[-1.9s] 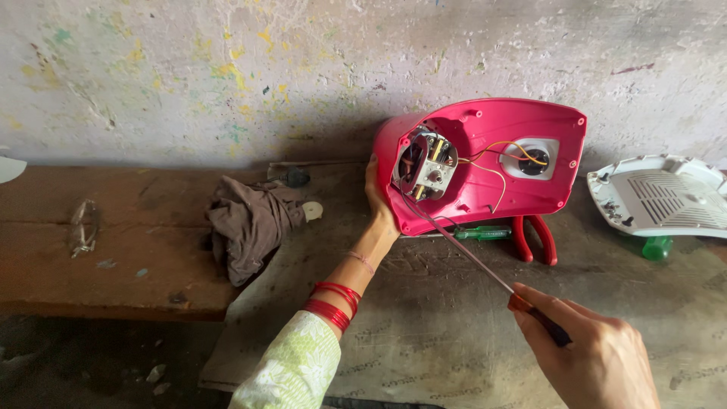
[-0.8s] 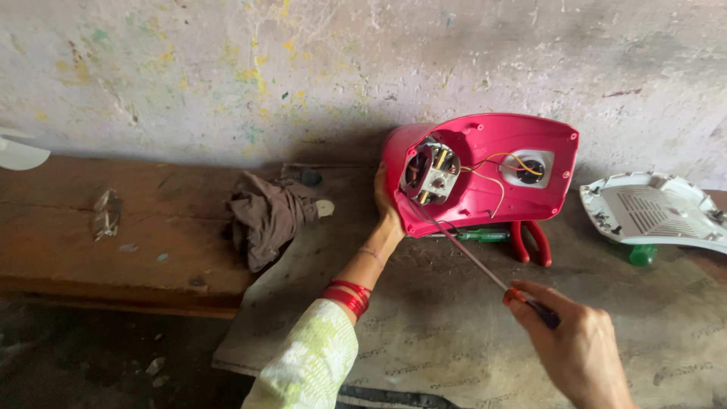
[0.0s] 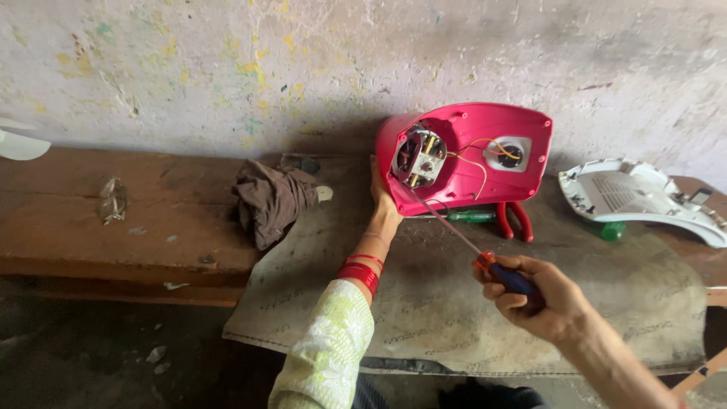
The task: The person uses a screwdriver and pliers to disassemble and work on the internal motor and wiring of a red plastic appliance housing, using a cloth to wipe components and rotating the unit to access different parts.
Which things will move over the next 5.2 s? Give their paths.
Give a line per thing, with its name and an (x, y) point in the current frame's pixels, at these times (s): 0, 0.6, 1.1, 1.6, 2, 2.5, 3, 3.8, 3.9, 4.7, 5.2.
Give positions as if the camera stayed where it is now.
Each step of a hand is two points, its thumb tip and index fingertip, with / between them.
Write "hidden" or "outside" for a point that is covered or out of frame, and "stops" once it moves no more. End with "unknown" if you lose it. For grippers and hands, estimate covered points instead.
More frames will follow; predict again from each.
right hand: (503, 261)/(485, 261) (499, 243)/(487, 250) (494, 242)/(487, 253) (504, 259)/(491, 252) (519, 259)/(482, 255) (503, 245)/(490, 250) (499, 248)/(493, 256) (502, 255)/(483, 250) (513, 256)/(483, 257) (498, 248)/(487, 256) (498, 244)/(497, 258)

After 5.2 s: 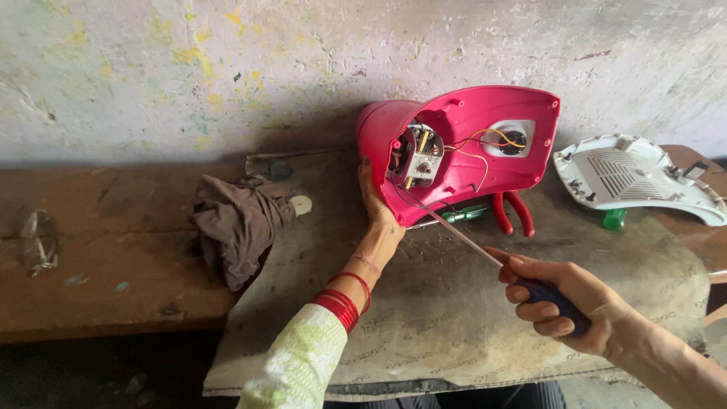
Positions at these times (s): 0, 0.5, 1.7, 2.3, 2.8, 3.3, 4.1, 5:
long blue and orange screwdriver: (498, 264) (491, 256) (479, 262) (491, 278) (484, 265) (495, 275) (502, 271) (501, 269)
right hand: (515, 260)/(515, 277) (507, 274)/(493, 253) (516, 299)/(505, 261) (533, 288)/(502, 284) (523, 298)/(510, 261) (529, 289)/(498, 289) (541, 285)/(512, 277) (529, 298)/(515, 269)

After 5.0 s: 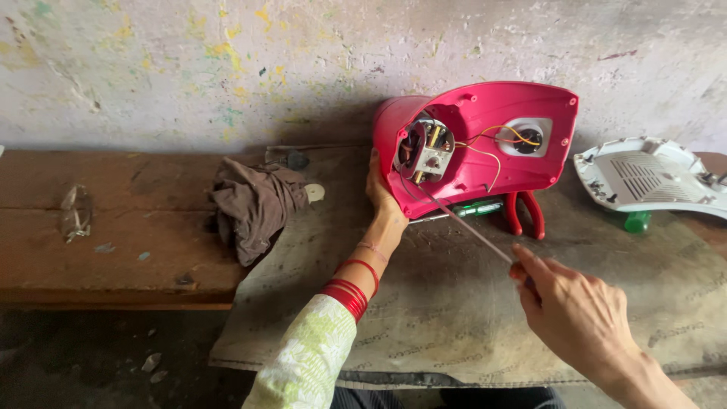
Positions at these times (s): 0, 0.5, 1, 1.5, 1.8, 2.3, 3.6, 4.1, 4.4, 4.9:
long blue and orange screwdriver: (507, 259) (496, 267) (494, 270) (495, 272) (492, 270) (491, 268) (494, 273) (485, 270) (481, 270) (476, 269)
left hand: (373, 152)/(392, 144) (376, 154)/(391, 147) (376, 155)/(388, 150) (471, 248)/(490, 237) (466, 245)/(473, 241) (463, 239)/(463, 240) (455, 232)/(451, 236) (450, 229)/(450, 230) (448, 228)/(448, 229) (444, 230)/(444, 232)
right hand: (532, 288)/(521, 260) (536, 284)/(496, 280) (511, 281)/(496, 273) (520, 276)/(504, 283) (526, 273)/(500, 282) (578, 293)/(540, 277) (509, 267)/(481, 278) (498, 294)/(517, 259) (510, 330)/(544, 310) (515, 338)/(538, 312)

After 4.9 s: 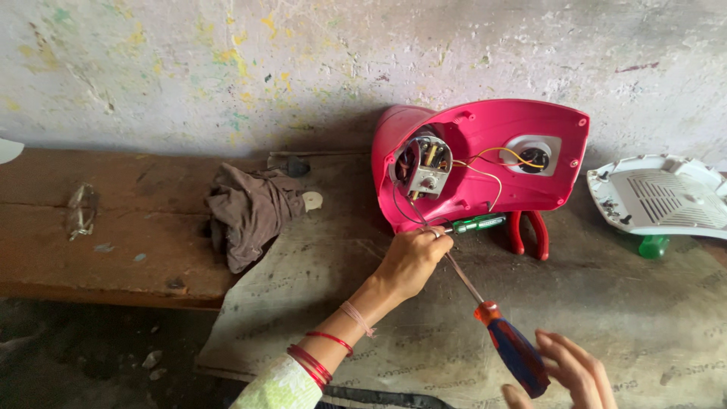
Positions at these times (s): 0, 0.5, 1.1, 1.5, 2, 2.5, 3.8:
long blue and orange screwdriver: (474, 291) (476, 293) (474, 295) (474, 296) (489, 314) (561, 264) (484, 249)
left hand: (440, 248)/(440, 250) (443, 249)/(441, 250) (443, 248)/(440, 248) (444, 249)/(442, 248) (461, 270)/(447, 264) (477, 266)/(457, 255) (365, 146)/(380, 149)
right hand: (511, 369)/(537, 343) (510, 368)/(539, 343) (506, 373)/(537, 348) (504, 373)/(535, 341) (504, 365)/(526, 326) (617, 290)/(615, 277) (415, 203)/(411, 137)

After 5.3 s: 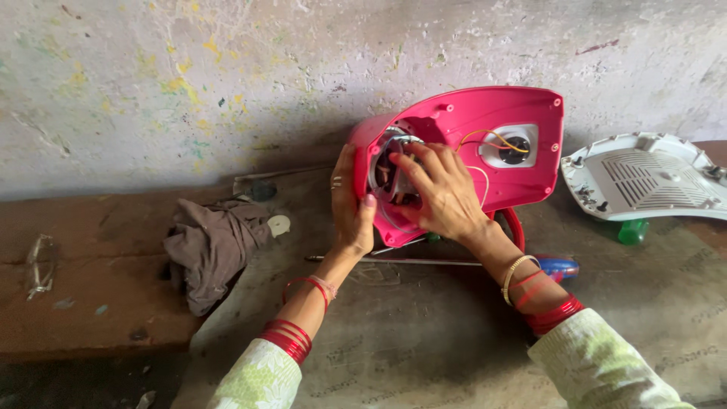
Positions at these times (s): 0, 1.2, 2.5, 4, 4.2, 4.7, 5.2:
small green screwdriver: (429, 236) (436, 241) (483, 217) (384, 229) (384, 227) (385, 226) (379, 223)
left hand: (372, 195)/(351, 146) (356, 190)/(344, 146) (361, 185)/(347, 145) (353, 187)/(344, 150) stops
right hand: (397, 206)/(394, 152) (471, 250)/(468, 230) (528, 207)/(541, 203) (396, 250)/(398, 244) (397, 249)/(398, 242) (398, 247)/(398, 239) (404, 249)/(389, 236)

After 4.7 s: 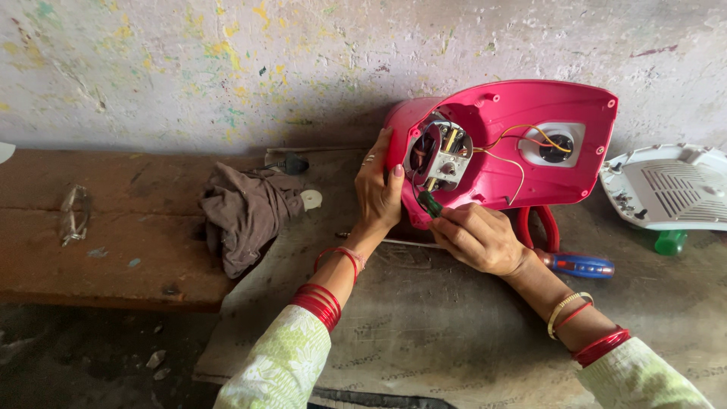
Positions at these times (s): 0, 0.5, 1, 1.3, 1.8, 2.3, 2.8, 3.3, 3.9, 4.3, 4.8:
right hand: (434, 228)/(438, 219) (441, 231)/(431, 215) (440, 226)/(430, 212) (447, 231)/(433, 217) (445, 230)/(430, 218) (435, 222)/(437, 206) (451, 238)/(431, 222) (447, 248)/(433, 230) (447, 237)/(432, 222) (440, 234)/(435, 226) (441, 229)/(432, 212)

